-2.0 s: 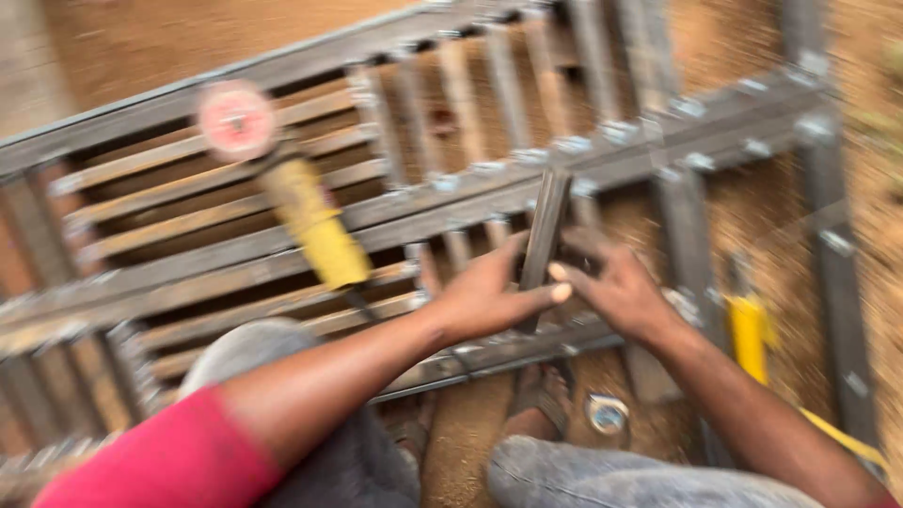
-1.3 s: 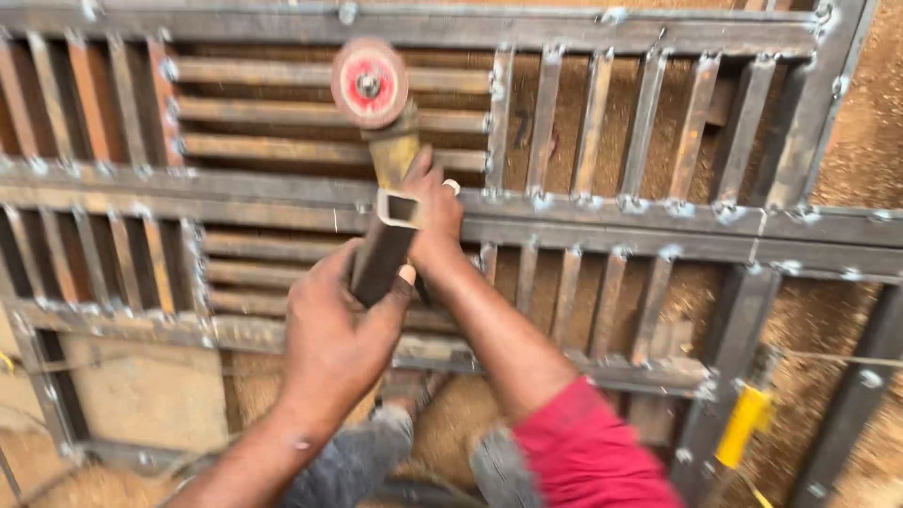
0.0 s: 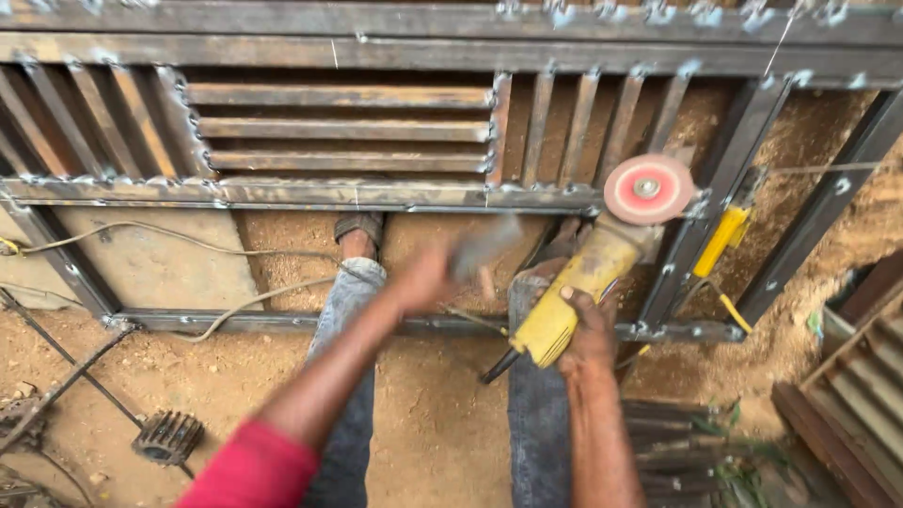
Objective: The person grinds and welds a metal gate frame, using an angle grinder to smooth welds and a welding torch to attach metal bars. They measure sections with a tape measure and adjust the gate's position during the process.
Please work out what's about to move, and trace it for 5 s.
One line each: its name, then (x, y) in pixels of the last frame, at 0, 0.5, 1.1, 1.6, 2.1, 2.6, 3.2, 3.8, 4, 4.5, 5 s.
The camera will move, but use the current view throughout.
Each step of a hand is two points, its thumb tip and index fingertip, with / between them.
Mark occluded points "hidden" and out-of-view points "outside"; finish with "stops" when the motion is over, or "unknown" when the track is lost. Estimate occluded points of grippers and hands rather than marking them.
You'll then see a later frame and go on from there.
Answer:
yellow angle grinder: (593, 271) (564, 249) (533, 240) (531, 239) (528, 236) (528, 239) (530, 232) (527, 227) stops
short square steel tube: (480, 248) (460, 147) (455, 153) stops
left hand: (483, 289)/(483, 243) (449, 159)/(473, 133) stops
right hand: (566, 292)/(568, 268) (546, 296)/(590, 249) (524, 291)/(577, 233) (521, 292)/(577, 232) (519, 288)/(573, 230) (518, 290)/(573, 232) (519, 283)/(575, 229) (519, 278)/(572, 226) (519, 276)/(572, 224) (521, 274)/(568, 220) (519, 270)/(566, 221)

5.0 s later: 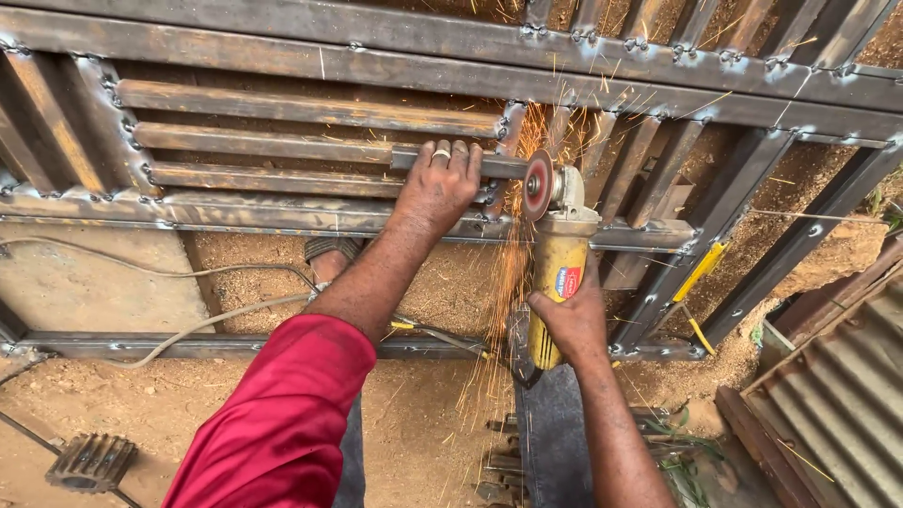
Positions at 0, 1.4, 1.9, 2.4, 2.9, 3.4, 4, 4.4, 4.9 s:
left hand: (454, 175)/(478, 145) (452, 170)/(472, 139) (453, 169)/(474, 136) (455, 170)/(477, 136) (455, 173)/(475, 139) (450, 175)/(474, 138) (439, 171)/(467, 140) (442, 166)/(458, 146) (446, 171)/(462, 154)
right hand: (534, 299)/(582, 246) (536, 305)/(583, 248) (536, 302)/(586, 250) (537, 298)/(580, 244) (536, 292)/(588, 239) (539, 292)/(584, 242) (548, 312)/(595, 257) (535, 310)/(588, 248) (531, 302)/(580, 247)

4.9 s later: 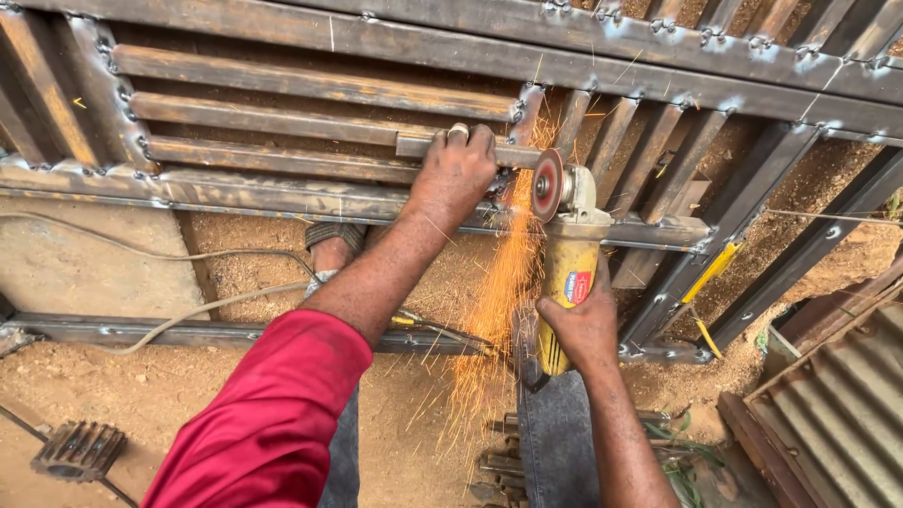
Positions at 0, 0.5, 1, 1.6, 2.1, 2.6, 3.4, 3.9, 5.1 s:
yellow angle grinder: (569, 260) (569, 255) (569, 258) (595, 260) (579, 269) (571, 270) (570, 257) (567, 256) (405, 121)
short square steel tube: (468, 151) (469, 151) (468, 152) (473, 151) (472, 151) (471, 155) (471, 148) (468, 147) (485, 125)
left hand: (458, 167)/(476, 149) (456, 179)/(476, 154) (462, 170)/(477, 153) (466, 167)/(494, 129) (464, 165)/(495, 135) (463, 166)/(486, 135) (462, 172)/(480, 143) (462, 171)/(482, 141) (390, 272)/(333, 147)
right hand: (541, 305)/(593, 250) (543, 300)/(594, 247) (543, 300)/(590, 254) (561, 305)/(595, 273) (552, 316)/(599, 261) (545, 314)/(587, 259) (540, 301)/(588, 249) (539, 300)/(589, 250) (373, 182)/(379, 138)

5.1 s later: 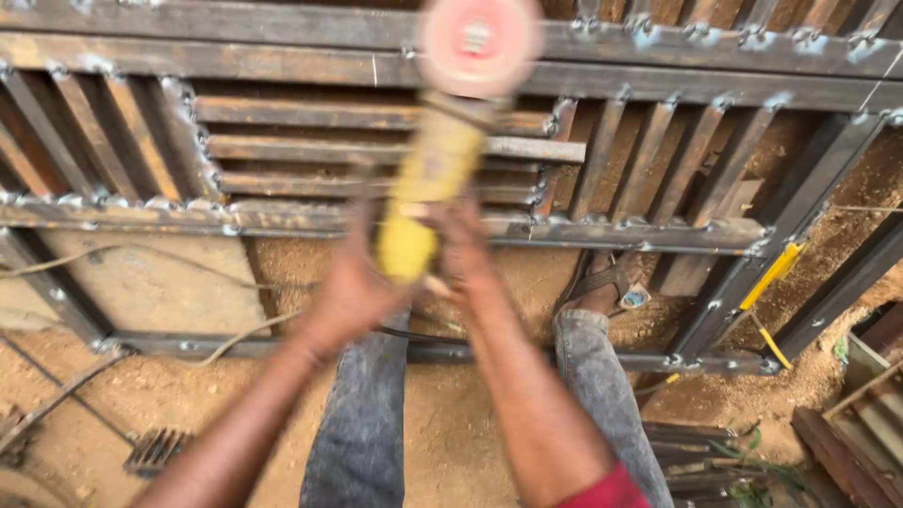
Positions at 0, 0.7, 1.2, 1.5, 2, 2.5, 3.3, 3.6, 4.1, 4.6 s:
yellow angle grinder: (444, 148) (276, 63) (275, 62) (277, 56) (280, 136) (280, 136) (280, 136) (280, 136) hidden hidden
short square steel tube: (519, 147) (529, 153) (610, 96) (566, 76) (681, 227) (658, 291) (715, 403) (731, 481) (695, 334) (724, 206)
blue and white tape measure: (634, 296) (634, 296) (634, 296) (634, 296) (634, 296) (634, 325) (663, 395) (754, 490) (864, 486) outside
left hand: (435, 288)/(381, 177) (320, 136)/(231, 74) (319, 140)/(226, 81) (319, 134)/(223, 79) (536, 192)/(534, 164) (651, 287)/(632, 266) (696, 408)/(667, 368) (726, 471)/(684, 421) (664, 344)/(630, 294) (729, 208)/(705, 179)
right hand: (417, 206)/(421, 165) (519, 144)/(542, 148) (558, 95)/(607, 76) (561, 76)/(587, 56) (661, 235)/(653, 206) (639, 320)/(642, 312) (679, 370)/(670, 363) (750, 505)/(743, 448) (860, 504)/(850, 446) outside

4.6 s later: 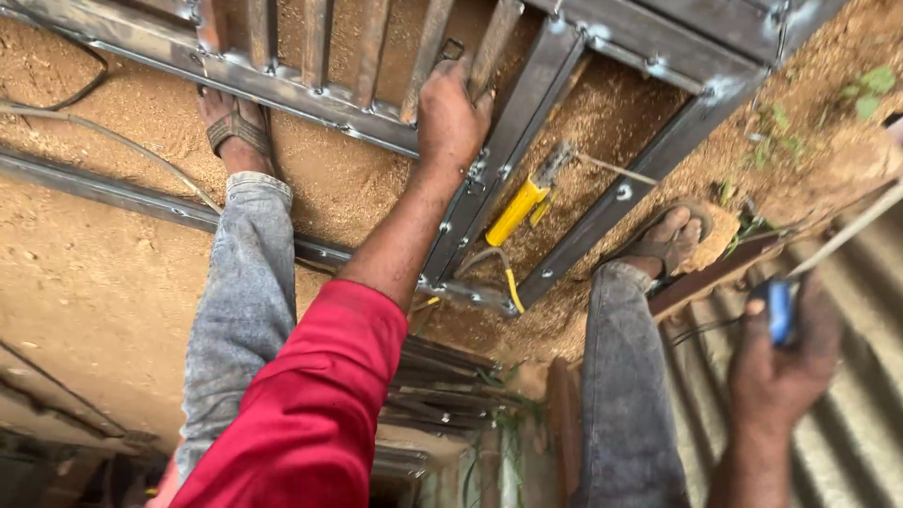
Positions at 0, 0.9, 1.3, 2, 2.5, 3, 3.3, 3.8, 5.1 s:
short square steel tube: (449, 78) (441, 82) (439, 91) (442, 85) (448, 88) (450, 85) (448, 83) (450, 81) outside
blue and white tape measure: (777, 310) (855, 178) (670, 353) (615, 324) (611, 326) (608, 327) (609, 324) (601, 323) outside
left hand: (490, 99)/(466, 53) (480, 103)/(458, 75) (484, 106)/(459, 72) (484, 113)/(458, 88) (486, 105)/(455, 68) (488, 107)/(458, 81) (492, 102)/(462, 73) (493, 103)/(463, 73) outside
right hand: (751, 305)/(796, 277) (798, 193)/(824, 151) (647, 344)/(668, 307) (599, 326)/(615, 291) (595, 324)/(611, 289) (595, 322)/(610, 286) (596, 318)/(611, 283) (592, 318)/(606, 281) outside

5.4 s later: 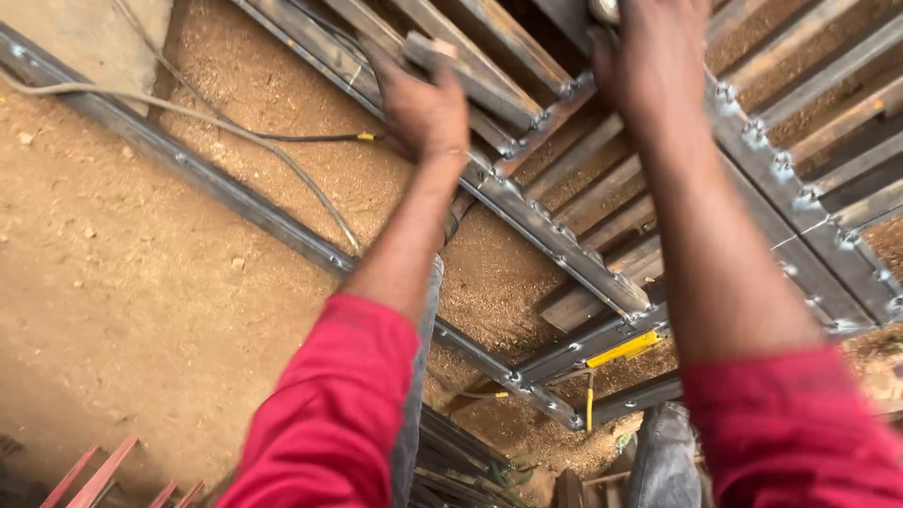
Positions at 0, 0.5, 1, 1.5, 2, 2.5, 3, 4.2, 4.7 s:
yellow angle grinder: hidden outside (650, 353) (748, 332) (687, 398) (629, 392) (596, 333) (586, 314) (584, 312)
short square steel tube: (470, 80) (556, 86) (556, 86) (556, 86) (556, 86) (556, 86) (506, 100) (500, 146) (500, 147)
blue and white tape measure: (604, 8) (698, 21) (698, 21) (698, 21) (698, 21) hidden hidden hidden hidden
left hand: (445, 36)/(341, 27) (449, 62)/outside (588, 468)/(589, 349) (562, 359)/(563, 286) (606, 507)/(647, 425) (558, 482)/(594, 381) (565, 145)/(603, 126) (552, 170)/(576, 162) (554, 171)/(571, 163)
right hand: (613, 48)/outside (544, 192)/(560, 161) (625, 355)/(605, 334) (740, 368)/(724, 327) (659, 420)/(667, 393) (592, 406)/(607, 374) (558, 362)/(602, 334) (550, 346)/(605, 317) (553, 338)/(602, 314)

